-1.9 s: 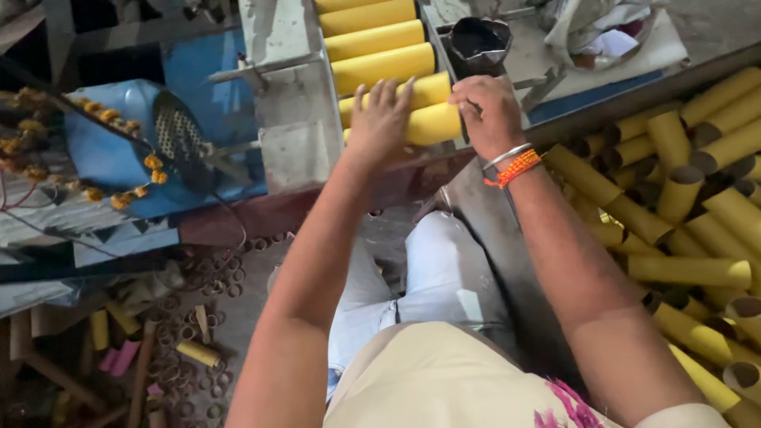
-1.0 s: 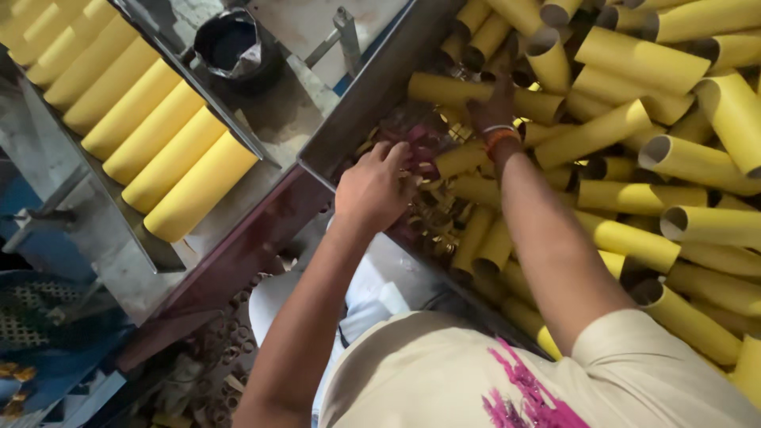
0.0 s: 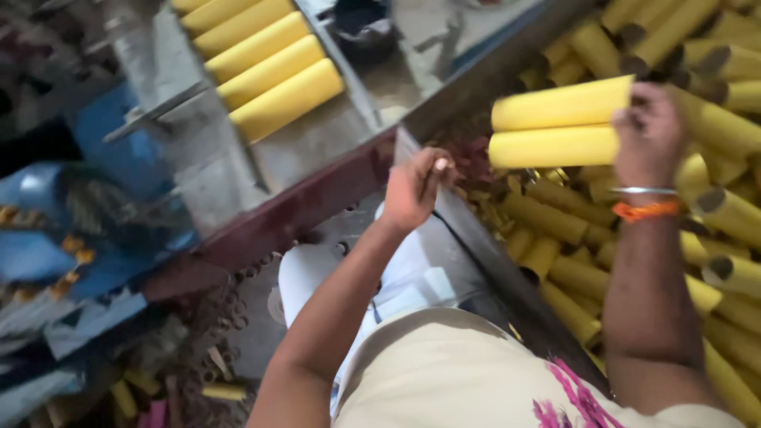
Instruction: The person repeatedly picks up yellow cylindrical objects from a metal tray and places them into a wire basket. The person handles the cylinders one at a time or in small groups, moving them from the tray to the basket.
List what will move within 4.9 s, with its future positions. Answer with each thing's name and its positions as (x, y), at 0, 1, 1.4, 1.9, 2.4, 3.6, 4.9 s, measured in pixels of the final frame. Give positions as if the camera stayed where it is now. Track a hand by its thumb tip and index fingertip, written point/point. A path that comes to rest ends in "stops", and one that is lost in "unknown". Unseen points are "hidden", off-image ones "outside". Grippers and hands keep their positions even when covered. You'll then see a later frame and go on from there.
pair of yellow cardboard tubes: (559, 125) (319, 105) (271, 127) (226, 7) stops
pair of yellow cardboard tubes: hidden hidden hidden hidden hidden (359, 103) (271, 84)
left hand: (442, 161)/(448, 161) (327, 152)/(277, 79) (382, 148)/(365, 89) (483, 197)/(488, 155) (487, 185)/(479, 155) (260, 135)/(218, 93) (493, 188)/(488, 149)
right hand: (617, 116)/(630, 93) (334, 86)/(331, 73) (451, 187)/(456, 176) (577, 176)/(612, 154) (558, 183)/(566, 163) (404, 74)/(392, 56) (556, 137)/(564, 114)

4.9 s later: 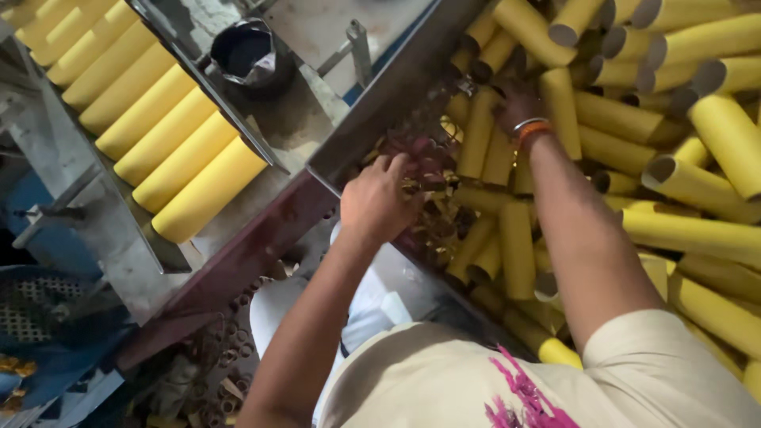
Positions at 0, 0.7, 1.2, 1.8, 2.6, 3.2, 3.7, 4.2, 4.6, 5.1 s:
pair of yellow cardboard tubes: hidden (466, 153) (340, 100) (196, 172) (145, 166) stops
pair of yellow cardboard tubes: hidden hidden hidden hidden hidden hidden (521, 130) (474, 142) (306, 106) (181, 177)
left hand: (421, 196)/(405, 158) (426, 189)/(412, 163) (272, 236)/(260, 230) (231, 215)/(130, 164) (399, 215)/(382, 160) (406, 203)/(393, 174) (399, 199)/(387, 175) (399, 202)/(388, 178) (283, 240)/(266, 232) (225, 209)/(146, 155)
right hand: (492, 105)/(494, 79) (494, 125)/(488, 118) (405, 45)/(404, 24) (206, 126)/(192, 112) (487, 166)/(489, 146) (470, 129)/(494, 110) (536, 150)/(570, 148) (512, 132)/(528, 100) (367, 66)/(361, 19) (199, 129)/(197, 120)

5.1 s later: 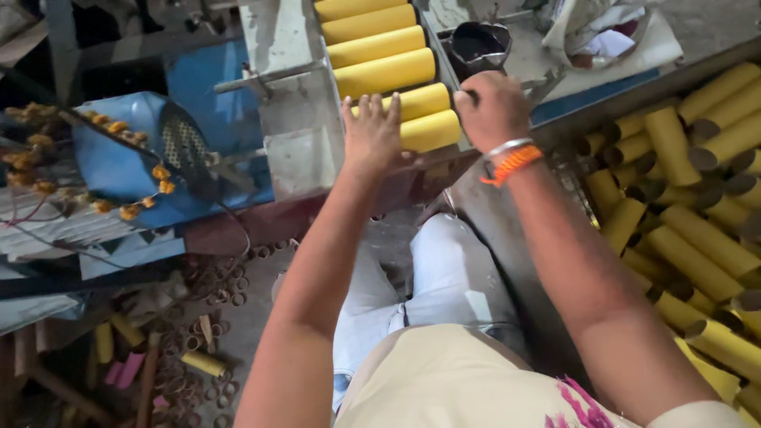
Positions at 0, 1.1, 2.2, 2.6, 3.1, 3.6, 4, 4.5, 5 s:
pair of yellow cardboard tubes: (402, 119) (377, 49) stops
pair of yellow cardboard tubes: hidden hidden (615, 257) (540, 96) (400, 117) (383, 68) stops
pair of yellow cardboard tubes: hidden hidden hidden hidden hidden hidden (569, 203) (576, 204) (653, 147)
left hand: (417, 161)/(395, 89) (581, 222)/(576, 188) (574, 222)/(573, 189) (448, 111)/(417, 68) (421, 162)/(401, 81) (572, 207)/(579, 145) (580, 220)/(576, 184) (578, 212)/(579, 180) (520, 183)/(514, 157)
right hand: (460, 91)/(465, 85) (561, 290)/(553, 281) (665, 273)/(663, 255) (605, 102)/(647, 57) (498, 98)/(479, 66) (582, 259)/(588, 239) (569, 232)/(570, 216) (518, 214)/(515, 196) (727, 146)/(729, 141)

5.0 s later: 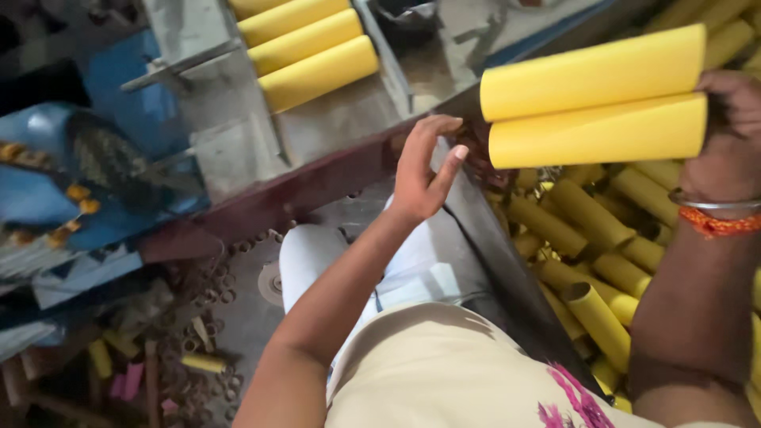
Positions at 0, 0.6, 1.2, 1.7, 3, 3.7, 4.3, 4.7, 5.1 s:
pair of yellow cardboard tubes: (594, 99) (334, 78) outside stops
pair of yellow cardboard tubes: hidden hidden hidden hidden (554, 102) (333, 86) (307, 44) stops
left hand: (462, 153)/(453, 124) (363, 127)/(311, 37) (429, 141)/(415, 75) (523, 187)/(523, 147) (482, 167)/(442, 94) (361, 135)/(322, 47) (526, 183)/(535, 118) (527, 172)/(528, 138) (526, 177)/(517, 143)
right hand: (671, 89)/(673, 82) (390, 58)/(369, 43) (579, 182)/(581, 173) (536, 196)/(529, 189) (628, 86)/(634, 77) (423, 58)/(426, 53) (529, 213)/(540, 203) (590, 144)/(598, 109) (510, 132)/(505, 124)

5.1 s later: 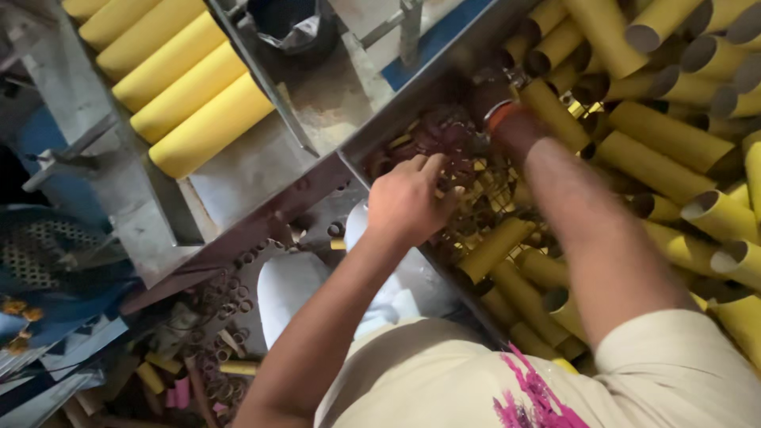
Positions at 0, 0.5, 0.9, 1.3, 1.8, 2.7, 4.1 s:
pair of yellow cardboard tubes: hidden (503, 125) (438, 100) (237, 138) (182, 113) stops
pair of yellow cardboard tubes: hidden hidden hidden hidden hidden (523, 150) (199, 151)
left hand: (459, 194)/(442, 158) (462, 190)/(444, 146) (336, 211)/(264, 148) (284, 188)/(194, 108) (376, 181)/(335, 114) (443, 200)/(433, 158) (269, 170)/(162, 94)
right hand: (471, 106)/(464, 96) (528, 99)/(524, 89) (508, 66)/(505, 37) (244, 116)/(236, 98) (501, 173)/(502, 154) (491, 187)/(499, 167) (220, 95)/(192, 82)

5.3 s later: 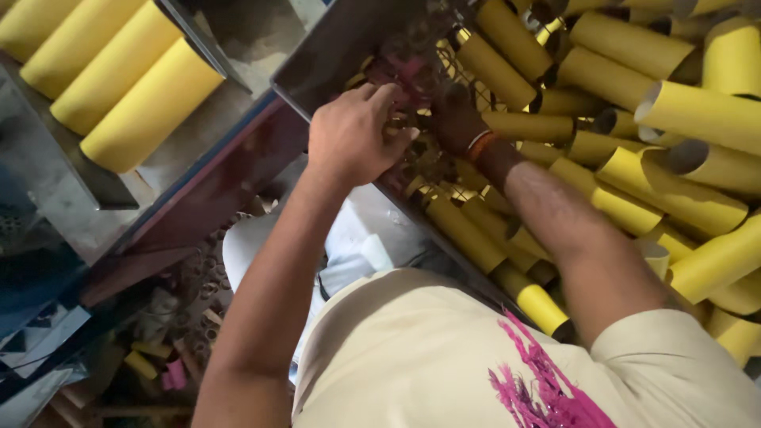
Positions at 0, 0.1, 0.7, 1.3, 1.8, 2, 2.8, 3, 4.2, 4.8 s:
pair of yellow cardboard tubes: hidden hidden hidden (420, 14) (126, 125) (176, 110) (97, 77) stops
pair of yellow cardboard tubes: hidden hidden hidden hidden hidden hidden hidden (450, 125) (456, 124) (135, 106)
left hand: (412, 133)/(398, 98) (410, 130)/(396, 96) (407, 129)/(390, 99) (313, 169)/(242, 101) (233, 138)/(89, 51) (247, 148)/(145, 69) (418, 141)/(397, 82) (413, 142)/(395, 89) (413, 144)/(390, 81) (217, 129)/(90, 45)
right hand: (426, 123)/(412, 113) (427, 130)/(409, 115) (450, 193)/(446, 187) outside (144, 53)/(152, 47) (274, 22)/(290, 10) (461, 107)/(463, 80) (461, 78)/(462, 54) (500, 80)/(474, 65) (148, 44)/(139, 34)

